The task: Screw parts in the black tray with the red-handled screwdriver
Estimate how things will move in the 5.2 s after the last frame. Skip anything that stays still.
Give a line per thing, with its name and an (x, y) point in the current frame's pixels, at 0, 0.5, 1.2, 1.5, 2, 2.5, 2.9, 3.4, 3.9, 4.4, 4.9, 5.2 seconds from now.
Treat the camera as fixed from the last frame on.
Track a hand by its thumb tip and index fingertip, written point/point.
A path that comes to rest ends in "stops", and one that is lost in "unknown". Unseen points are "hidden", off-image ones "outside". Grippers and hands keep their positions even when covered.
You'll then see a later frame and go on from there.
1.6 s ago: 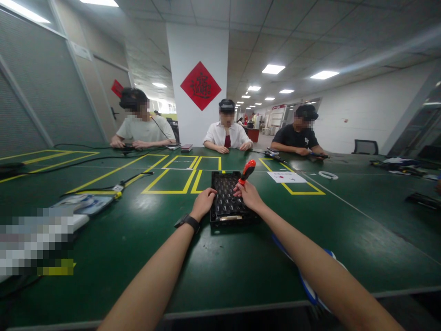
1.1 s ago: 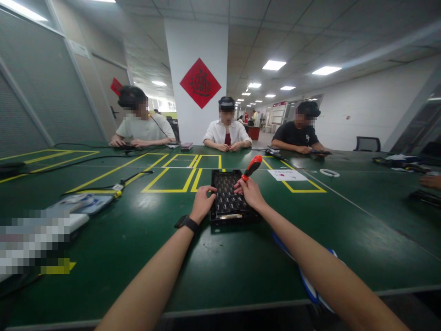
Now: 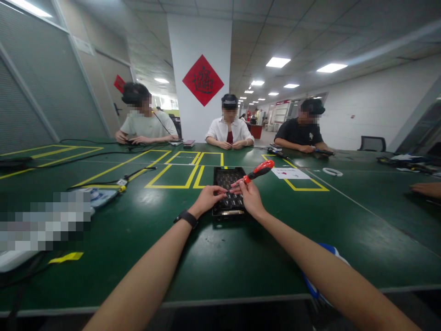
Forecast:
red and black screwdriver: (253, 175) (250, 176) (238, 180) (239, 182) (250, 174) (254, 173) (252, 173) (252, 173) (244, 174) stops
left hand: (226, 196)/(227, 193) (225, 193)/(228, 193) (224, 195)/(228, 196) (222, 194)/(227, 194) (226, 197)/(228, 192) (228, 197)/(229, 193) (228, 197)/(229, 193) (219, 192)/(219, 182) (217, 185)/(220, 188) (218, 182)/(225, 204) (219, 183)/(225, 206) (221, 184)/(225, 209)
right hand: (242, 181)/(237, 184) (240, 182)/(234, 186) (233, 189)/(227, 192) (234, 189)/(227, 190) (240, 183)/(233, 185) (244, 181)/(237, 184) (242, 182)/(235, 185) (242, 182)/(236, 185) (236, 186)/(230, 191) stops

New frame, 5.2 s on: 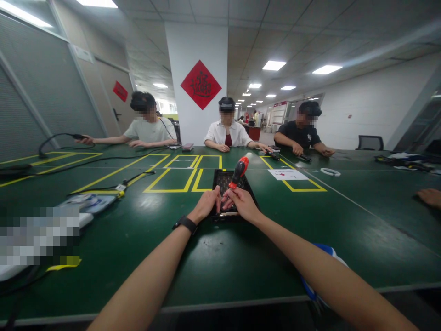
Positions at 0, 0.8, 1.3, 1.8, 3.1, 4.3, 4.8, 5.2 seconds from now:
red and black screwdriver: (236, 177) (230, 168) (232, 171) stops
left hand: (217, 188)/(221, 212) (223, 203)/(224, 205) (225, 206)/(223, 204) (223, 204)/(223, 202) (223, 204)/(225, 206) (223, 205)/(223, 203) stops
right hand: (229, 191)/(225, 197) (226, 185)/(221, 186) (226, 189)/(226, 190) stops

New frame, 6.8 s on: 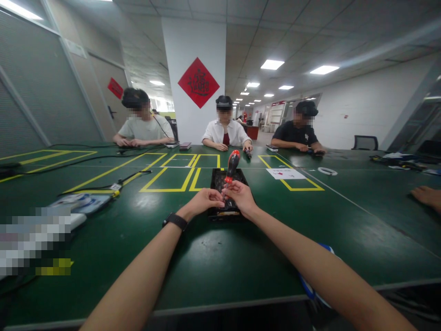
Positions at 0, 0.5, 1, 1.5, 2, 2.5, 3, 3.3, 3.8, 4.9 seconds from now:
red and black screwdriver: (231, 170) (232, 171) (232, 169) (232, 170) (231, 171) (232, 172) (235, 172) (231, 170) (234, 173) (256, 171)
left hand: (224, 205)/(223, 202) (224, 204)/(224, 203) (224, 203)/(227, 204) (224, 204)/(224, 205) (223, 205)/(223, 202) (223, 202)/(223, 203) (226, 204)/(227, 206) (224, 203)/(227, 206) (223, 204)/(224, 203) (215, 181)/(218, 184)
right hand: (225, 191)/(226, 187) (227, 189)/(224, 187) (227, 188)/(222, 183) (228, 187)/(224, 186) (225, 191)/(225, 188) (226, 190)/(222, 186) (228, 187)/(228, 186) (227, 188)/(223, 185) (226, 190)/(229, 185) (249, 170)/(248, 171)

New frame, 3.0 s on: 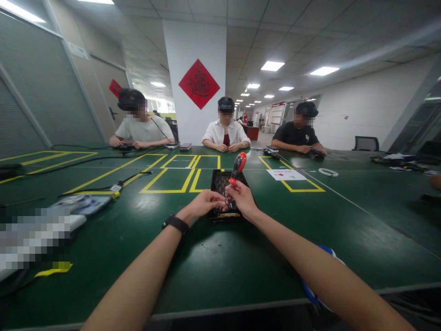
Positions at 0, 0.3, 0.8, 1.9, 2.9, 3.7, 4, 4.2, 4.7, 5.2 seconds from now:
red and black screwdriver: (235, 173) (231, 172) (234, 174) (256, 173) (259, 179) (259, 178) (259, 178) (258, 177) (251, 177) (253, 178)
left hand: (226, 205)/(227, 207) (224, 205)/(227, 207) (223, 206)/(224, 205) (215, 183)/(218, 186) (228, 199)/(228, 193) (227, 197)/(229, 193) stops
right hand: (228, 188)/(228, 188) (227, 189)/(223, 186) (226, 191)/(229, 186) (249, 171)/(248, 172) (254, 179)/(252, 181) (255, 178)/(252, 180) (255, 178)/(252, 180) (254, 178)/(252, 179) (246, 183)/(244, 178) (248, 182)/(242, 182)

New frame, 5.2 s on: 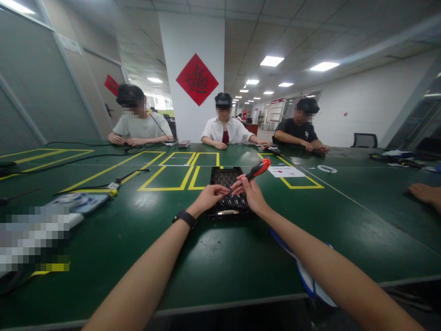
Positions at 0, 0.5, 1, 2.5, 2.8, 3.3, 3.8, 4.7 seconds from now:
left hand: (224, 196)/(230, 192) (228, 188)/(233, 201) (227, 186)/(233, 204) (233, 207)/(235, 205) stops

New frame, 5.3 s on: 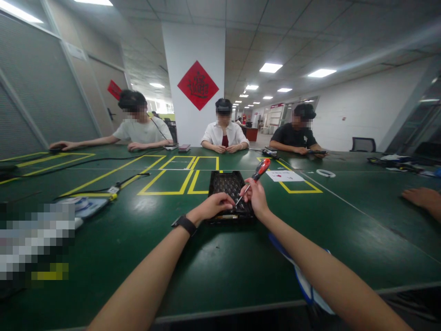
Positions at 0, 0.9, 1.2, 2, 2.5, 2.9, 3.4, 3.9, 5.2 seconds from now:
red and black screwdriver: (256, 177) (249, 172) (250, 172) (241, 169) stops
right hand: (252, 180)/(247, 182) (248, 181)/(241, 178) (245, 183)/(240, 178) (238, 186)/(235, 186) stops

